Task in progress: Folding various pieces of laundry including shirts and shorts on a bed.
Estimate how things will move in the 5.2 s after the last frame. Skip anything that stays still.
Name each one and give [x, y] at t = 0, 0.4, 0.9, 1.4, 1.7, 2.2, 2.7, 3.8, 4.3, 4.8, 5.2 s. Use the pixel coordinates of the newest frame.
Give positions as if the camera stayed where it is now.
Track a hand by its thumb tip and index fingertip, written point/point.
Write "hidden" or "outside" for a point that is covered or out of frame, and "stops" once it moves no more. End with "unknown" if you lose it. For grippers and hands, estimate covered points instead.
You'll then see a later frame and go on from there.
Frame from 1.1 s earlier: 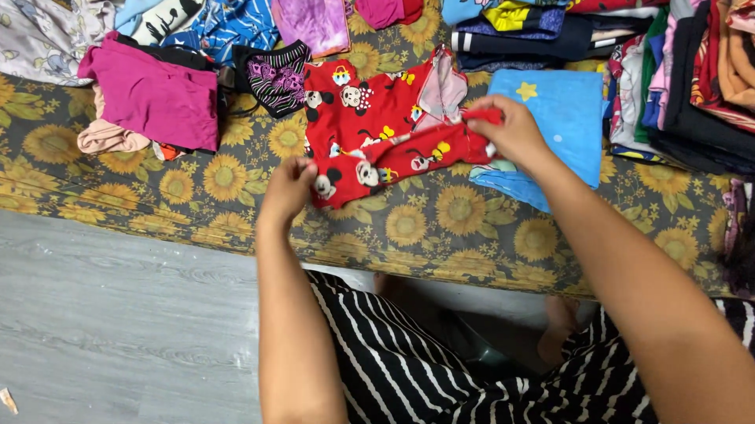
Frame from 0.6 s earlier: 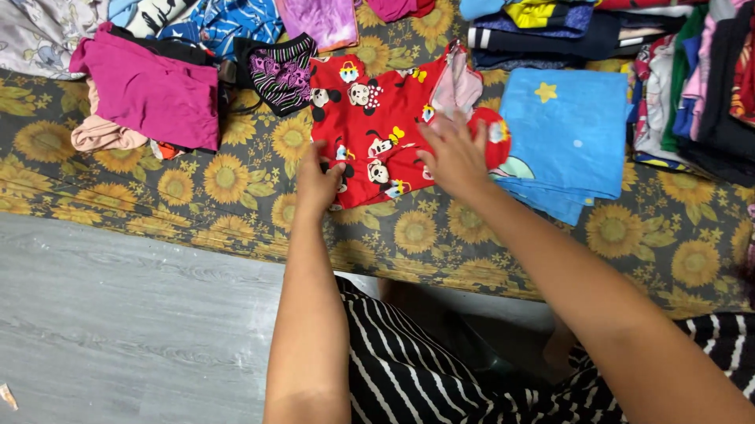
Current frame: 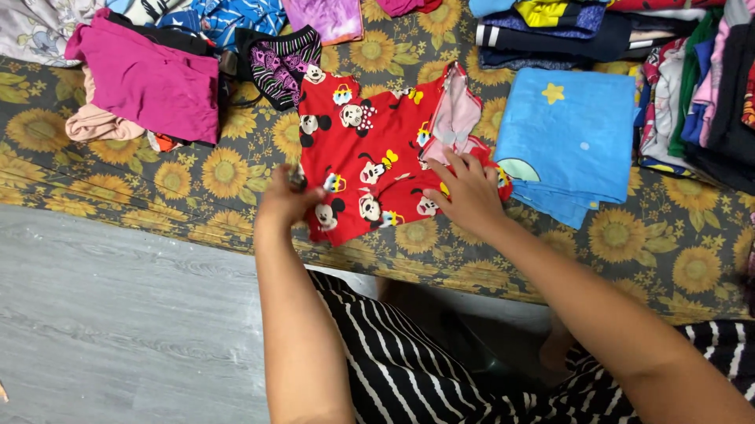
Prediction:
red Mickey Mouse shirt: [389, 155] [386, 163] [393, 163] [394, 172] [402, 183] [389, 184] [390, 181] [433, 170] [439, 171] [443, 181] [446, 106]
left hand: [323, 192]/[293, 166] [321, 125]/[305, 112] [316, 127]/[295, 123] [305, 126]/[309, 136] [315, 174]/[299, 172] [329, 197]/[292, 181] [335, 163]/[321, 152] [413, 157]/[402, 129] [411, 168]/[394, 149] [417, 179]/[406, 154] [407, 129]/[393, 103]
right hand: [426, 191]/[430, 159] [391, 161]/[380, 140] [456, 117]/[468, 106] [447, 101]/[443, 90] [476, 149]/[472, 148] [398, 188]/[397, 158] [400, 191]/[399, 161] [438, 166]/[443, 130] [443, 195]/[450, 163] [454, 212]/[478, 201] [466, 139]/[500, 108]

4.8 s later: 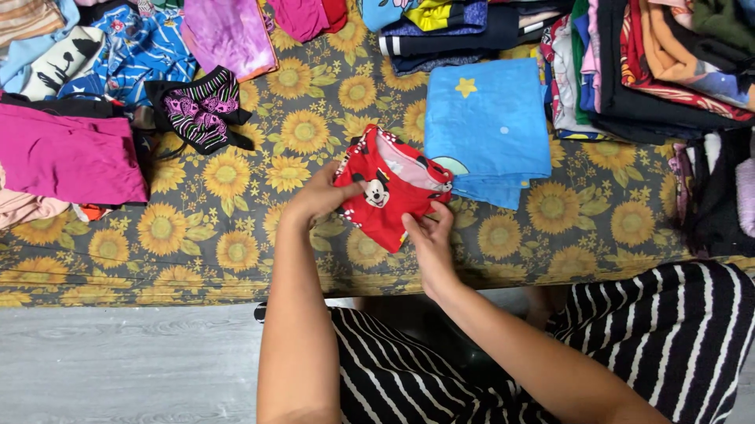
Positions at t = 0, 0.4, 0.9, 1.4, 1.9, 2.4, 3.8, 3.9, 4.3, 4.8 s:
red Mickey Mouse shirt: [392, 188] [376, 119] [399, 123] [411, 136] stops
purple tie-dye top: [228, 35] [228, 35] [228, 35] [228, 35] [219, 60] [253, 91] [384, 162] [393, 168] [386, 140] [388, 149]
left hand: [366, 192]/[353, 170] [345, 147]/[328, 124] [326, 158]/[292, 133] [302, 168]/[269, 145] [306, 157]/[275, 135] [279, 140]/[250, 129] [348, 203]/[360, 193] [360, 193]/[364, 184] [361, 148]/[330, 119] [357, 163]/[339, 137]
right hand: [407, 217]/[430, 201] [402, 146]/[428, 111] [380, 146]/[380, 113] [290, 108]/[291, 83] [272, 60]/[268, 56] [324, 29]/[299, 13] [461, 198]/[452, 193] [464, 175]/[457, 172] [423, 112]/[423, 83] [368, 160]/[363, 135]

